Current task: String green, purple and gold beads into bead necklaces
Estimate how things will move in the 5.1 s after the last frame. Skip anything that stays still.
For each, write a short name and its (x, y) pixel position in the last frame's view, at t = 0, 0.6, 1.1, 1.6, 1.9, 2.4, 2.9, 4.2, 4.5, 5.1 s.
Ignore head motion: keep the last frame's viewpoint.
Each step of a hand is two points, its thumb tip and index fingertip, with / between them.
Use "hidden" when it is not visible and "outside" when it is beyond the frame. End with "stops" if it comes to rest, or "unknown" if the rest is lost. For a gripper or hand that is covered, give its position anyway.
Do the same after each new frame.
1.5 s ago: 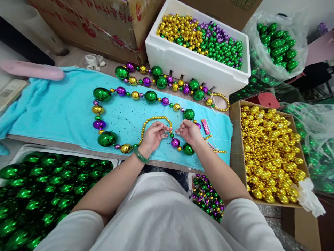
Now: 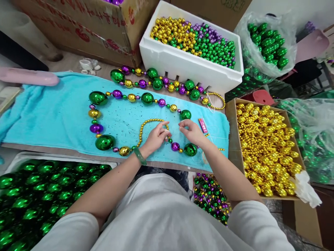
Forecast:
left hand: (170, 133)/(171, 126) (173, 130)/(172, 133) (171, 128)/(170, 130) (165, 136)/(172, 125) (166, 138)/(170, 124) (166, 138)/(170, 124) (164, 133)/(169, 127) (168, 135)/(169, 135) (165, 134)/(168, 133) (169, 137)/(171, 136)
right hand: (180, 128)/(181, 130) (174, 128)/(172, 123) (170, 132)/(167, 129) (172, 135)/(169, 138) stops

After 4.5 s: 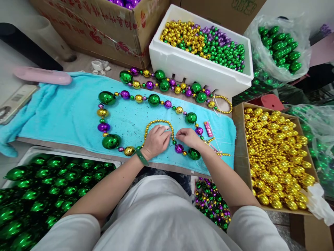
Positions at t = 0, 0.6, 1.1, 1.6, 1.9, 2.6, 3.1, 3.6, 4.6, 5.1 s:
green, purple and gold bead necklace: (154, 100) (154, 100) (154, 100) (154, 101) (154, 100) (154, 100) (154, 101) (154, 101) (179, 111) (169, 105)
left hand: (169, 136)/(172, 135) (174, 139)/(175, 138) (169, 138)/(170, 138) (161, 143)/(166, 146) (166, 139)/(167, 140) (167, 143)/(164, 146) (169, 129)/(166, 131) (175, 133)/(170, 137) (187, 145)/(183, 142) (177, 138)/(173, 137)
right hand: (177, 137)/(176, 139) (176, 138)/(175, 140) (178, 137)/(176, 138) (189, 134)/(186, 135) (188, 134)/(185, 135) (192, 134)/(188, 134) (187, 125)/(188, 125) (178, 129)/(180, 130) (204, 112)/(204, 116) (221, 148)/(219, 149)

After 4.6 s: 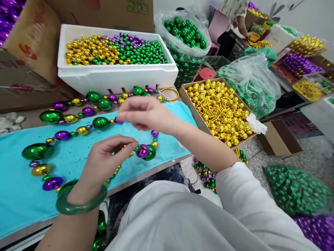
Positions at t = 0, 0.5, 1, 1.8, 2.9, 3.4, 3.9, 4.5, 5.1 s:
green, purple and gold bead necklace: (101, 123) (105, 121) (112, 120) (110, 120) (94, 123) (94, 123) (94, 123) (96, 122) (105, 121)
small scissors with pale loop handles: hidden (182, 140) (182, 140) (187, 144) (150, 157) (150, 157) (151, 157) (155, 147) (193, 142)
left hand: (136, 145)/(134, 144) (132, 144)/(130, 145) (139, 143)/(136, 144) (136, 143)/(132, 143) (138, 138)/(136, 141) (140, 139)/(138, 141) (141, 139)/(140, 141) (145, 141)/(144, 145) (141, 146)/(142, 134)
right hand: (122, 113)/(125, 116) (185, 128)/(185, 129) (187, 127)/(187, 129) (190, 139)/(191, 133) (149, 146)/(145, 146) (145, 149)/(142, 147) (145, 149)/(143, 148) (146, 144)/(147, 135) (188, 138)/(188, 134)

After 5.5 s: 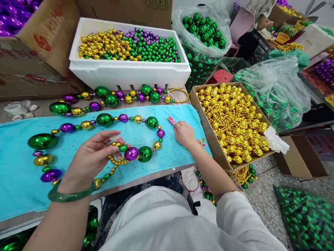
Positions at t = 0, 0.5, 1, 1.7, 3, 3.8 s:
green, purple and gold bead necklace: (105, 120) (103, 119) (93, 119) (91, 117) stops
pink lighter: (172, 121) (172, 123) (162, 127) (152, 133) hidden hidden
left hand: (122, 146)/(119, 133) (121, 138)/(119, 128) (127, 135)/(124, 130) (130, 134)/(126, 130) (131, 132)/(129, 129) (133, 132)/(130, 129)
right hand: (176, 127)/(176, 127) (173, 123)/(173, 125) (160, 132)/(157, 127) (144, 120)/(145, 136) (137, 125)/(143, 136) (137, 125)/(145, 135)

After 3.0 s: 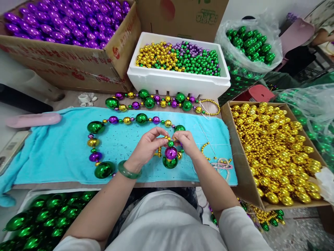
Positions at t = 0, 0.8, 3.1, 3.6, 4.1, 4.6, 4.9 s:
green, purple and gold bead necklace: (141, 119) (142, 119) hidden outside hidden hidden hidden

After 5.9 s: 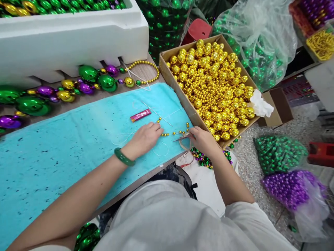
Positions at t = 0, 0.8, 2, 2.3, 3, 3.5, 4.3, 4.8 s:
pink lighter: (140, 115) hidden hidden (146, 111) (134, 128) stops
small scissors with pale loop handles: (185, 139) (165, 93) (162, 98) stops
short strand of small gold beads: (165, 133) (165, 133) (165, 133) (170, 132) (172, 130) (169, 134) (173, 133) (176, 132)
left hand: (157, 133)/(161, 134) (153, 110)/(153, 111) (152, 113)/(156, 115) (145, 105)/(149, 103) (156, 136)/(156, 137) (150, 138)/(150, 138) (161, 130)/(164, 130) (163, 160)/(162, 160)
right hand: (189, 135)/(188, 136) (171, 96)/(171, 95) (167, 106)/(169, 106) (176, 106)/(179, 108) (186, 134)/(184, 133) (202, 155)/(200, 156) (162, 142)/(160, 134) (181, 119)/(182, 121)

